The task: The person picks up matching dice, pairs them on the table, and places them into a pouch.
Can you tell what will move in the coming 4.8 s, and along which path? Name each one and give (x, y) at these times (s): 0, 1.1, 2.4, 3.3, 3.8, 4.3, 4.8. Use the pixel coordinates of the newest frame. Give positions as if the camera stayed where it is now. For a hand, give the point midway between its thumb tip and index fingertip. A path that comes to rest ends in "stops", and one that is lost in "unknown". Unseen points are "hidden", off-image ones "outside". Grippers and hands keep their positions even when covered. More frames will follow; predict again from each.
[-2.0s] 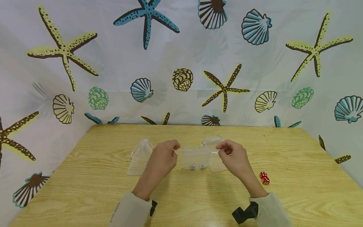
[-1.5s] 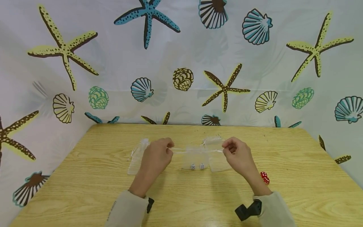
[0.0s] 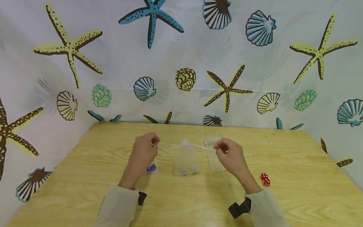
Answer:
sheer white pouch with white dice: (187, 160) (189, 159) (193, 159) (188, 152) stops
sheer white drawstring pouch: (215, 155) (215, 155) (215, 155) (224, 154) (227, 155) stops
left hand: (152, 140) (161, 152) (179, 147) (204, 151) (204, 159) (204, 162) (206, 162)
right hand: (204, 145) (193, 156) (217, 156) (245, 168) (251, 173) (248, 174) (249, 176)

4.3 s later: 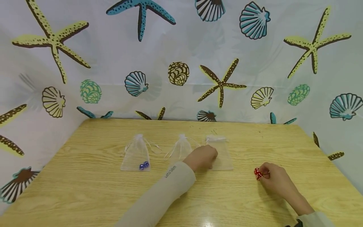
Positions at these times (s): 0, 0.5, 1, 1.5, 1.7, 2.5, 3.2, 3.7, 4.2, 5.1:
red die with white pips: (259, 177) (259, 178) (255, 178) (237, 177) (227, 180) (198, 196) stops
right hand: (242, 170) (243, 172) (238, 173) (221, 172) (212, 174) (187, 189) (189, 190) (207, 179) (233, 168) (240, 163)

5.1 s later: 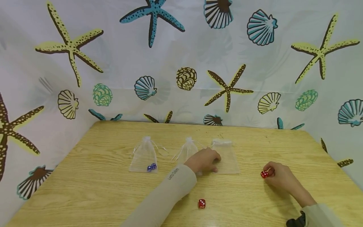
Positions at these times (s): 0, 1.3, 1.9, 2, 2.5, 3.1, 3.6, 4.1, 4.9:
sheer white drawstring pouch: (226, 156) (226, 156) (226, 156) (226, 156) (226, 156) (226, 156) (226, 160) (225, 158) (215, 149)
red die with white pips: (264, 174) (228, 182) (212, 188) (211, 188) (210, 195) stops
left hand: (206, 160) (205, 162) (206, 161) (206, 161) (205, 162) (206, 161) (205, 162) (204, 155) (195, 148)
right hand: (247, 169) (214, 176) (200, 182) (200, 182) (199, 188) (200, 188) (203, 187) (209, 183) (205, 177)

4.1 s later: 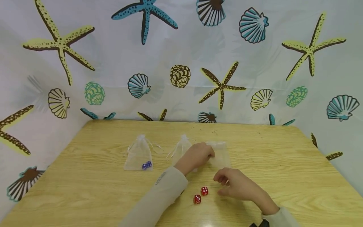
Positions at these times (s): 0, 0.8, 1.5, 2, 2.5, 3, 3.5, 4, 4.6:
sheer white drawstring pouch: (219, 154) (209, 146) (195, 142) (199, 146) (209, 153) (211, 158) (208, 159) (205, 159) (201, 159)
left hand: (199, 152) (190, 145) (176, 143) (181, 146) (190, 153) (184, 146) (179, 136) (185, 142) (185, 146)
right hand: (203, 179) (199, 173) (196, 155) (201, 143) (205, 138) (204, 139) (202, 141) stops

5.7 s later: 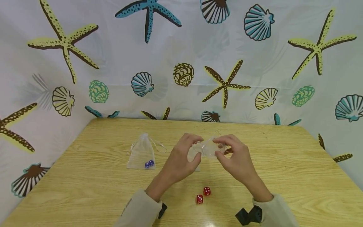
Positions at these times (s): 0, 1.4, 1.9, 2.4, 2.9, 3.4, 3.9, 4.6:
sheer white drawstring pouch: (206, 150) (209, 148) (196, 142) (189, 139) (191, 139) (192, 140) (194, 141) (199, 144)
red die with white pips: (206, 191) (206, 191) (206, 191) (206, 191) (206, 191) (207, 190) (211, 175) (217, 156)
left hand: (191, 143) (193, 144) (183, 139) (175, 135) (177, 137) (178, 138) (181, 140) (188, 147)
right hand: (202, 144) (200, 145) (200, 149) (198, 162) (197, 179) (198, 183) (199, 169) (204, 153)

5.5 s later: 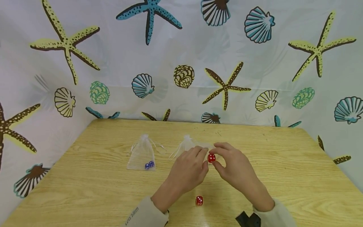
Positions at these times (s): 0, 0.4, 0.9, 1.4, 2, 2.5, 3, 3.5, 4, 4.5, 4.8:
sheer white drawstring pouch: (206, 152) (209, 158) (209, 158) (204, 151) (198, 145) (191, 141) (189, 144) (190, 146) (194, 146) (201, 150) (202, 153)
red die with white pips: (199, 201) (199, 201) (199, 201) (199, 201) (199, 201) (199, 201) (200, 200) (199, 197) (211, 169) (215, 155) (209, 158)
red die with white pips: (211, 158) (208, 157) (205, 155) (201, 154) (197, 150) (189, 150) (181, 150) (182, 151) hidden hidden hidden
left hand: (195, 152) (195, 152) (195, 152) (190, 146) (183, 140) (177, 137) (175, 140) (176, 141) (181, 142) (190, 147) (193, 151)
right hand: (199, 154) (201, 154) (202, 153) (202, 153) (193, 164) (188, 185) (190, 193) (191, 190) (198, 166) (202, 152) (197, 155)

